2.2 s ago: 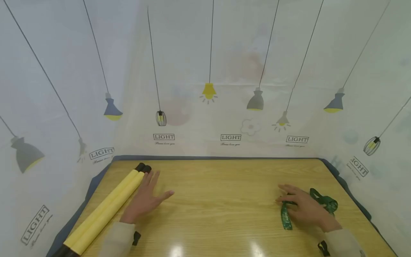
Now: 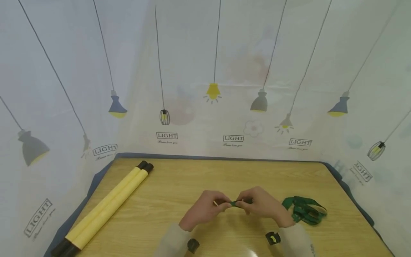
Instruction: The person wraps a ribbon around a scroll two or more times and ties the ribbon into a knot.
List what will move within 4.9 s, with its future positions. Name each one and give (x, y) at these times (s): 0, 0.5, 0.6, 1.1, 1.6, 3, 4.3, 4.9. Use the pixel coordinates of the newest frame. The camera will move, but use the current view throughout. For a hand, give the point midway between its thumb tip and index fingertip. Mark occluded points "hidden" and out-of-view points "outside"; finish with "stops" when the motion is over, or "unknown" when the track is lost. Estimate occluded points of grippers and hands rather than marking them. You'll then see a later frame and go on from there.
green ribbon: (301, 209) (298, 209) (299, 209) (239, 202) (239, 193) (235, 201) stops
left hand: (231, 201) (223, 202) (221, 202) (207, 195) (192, 189) (161, 194) (145, 179) (131, 188)
right hand: (235, 201) (235, 204) (236, 205) (246, 203) (255, 194) (283, 199) (284, 203) (284, 202)

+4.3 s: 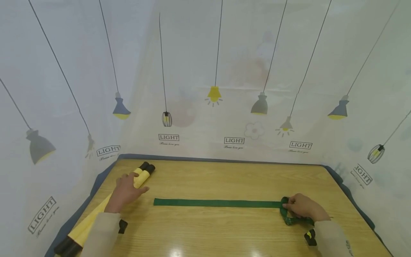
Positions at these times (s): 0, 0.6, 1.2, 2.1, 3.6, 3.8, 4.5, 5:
yellow scroll with dark ends: (110, 205) (112, 204) (118, 205) (165, 202) (225, 206) stops
left hand: (147, 180) (133, 188) (137, 190) (173, 187) (228, 188) (228, 189) (224, 188) (207, 191)

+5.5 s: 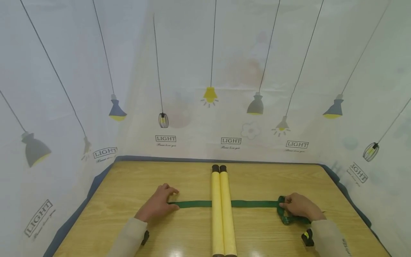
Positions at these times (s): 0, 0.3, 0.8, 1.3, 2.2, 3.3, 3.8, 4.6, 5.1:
left hand: (182, 196) (181, 200) (177, 201) (174, 195) (143, 189) (106, 194) (122, 190) (180, 202) (186, 203)
right hand: (281, 203) (281, 204) (281, 203) (285, 200) (306, 205) unknown

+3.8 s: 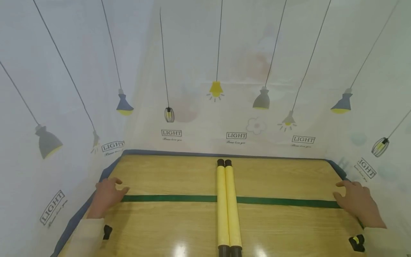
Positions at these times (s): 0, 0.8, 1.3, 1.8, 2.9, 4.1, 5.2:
green ribbon: (241, 200) (241, 200) (241, 200) (240, 199) (240, 197) (229, 180) (229, 183)
left hand: (130, 183) (186, 196) (191, 196) (188, 189) (213, 171) (230, 180) (224, 170)
right hand: (329, 186) (277, 199) (276, 197) (271, 189) (248, 168) (228, 178) (237, 181)

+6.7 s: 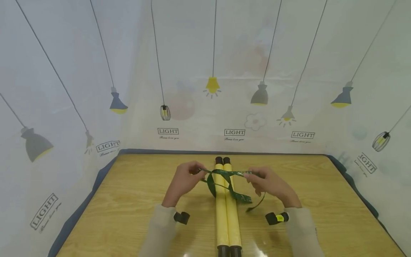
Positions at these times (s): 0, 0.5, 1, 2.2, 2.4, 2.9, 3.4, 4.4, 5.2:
green ribbon: (223, 175) (223, 174) (225, 181) (226, 192) stops
left hand: (208, 170) (200, 172) (184, 173) (162, 191) (163, 191) (140, 188) (145, 187) (200, 196) (202, 193)
right hand: (247, 178) (253, 174) (270, 177) (283, 193) (283, 193) (308, 190) (318, 184) (305, 197) (303, 193)

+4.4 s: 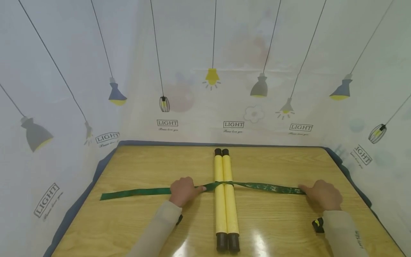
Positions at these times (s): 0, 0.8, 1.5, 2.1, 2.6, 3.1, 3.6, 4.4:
left hand: (199, 188) (201, 185) (209, 181) (211, 180) (215, 178) (217, 178) (216, 178) (218, 175)
right hand: (301, 188) (299, 184) (288, 168) (268, 164) (251, 162) (236, 161) (226, 160) (220, 170)

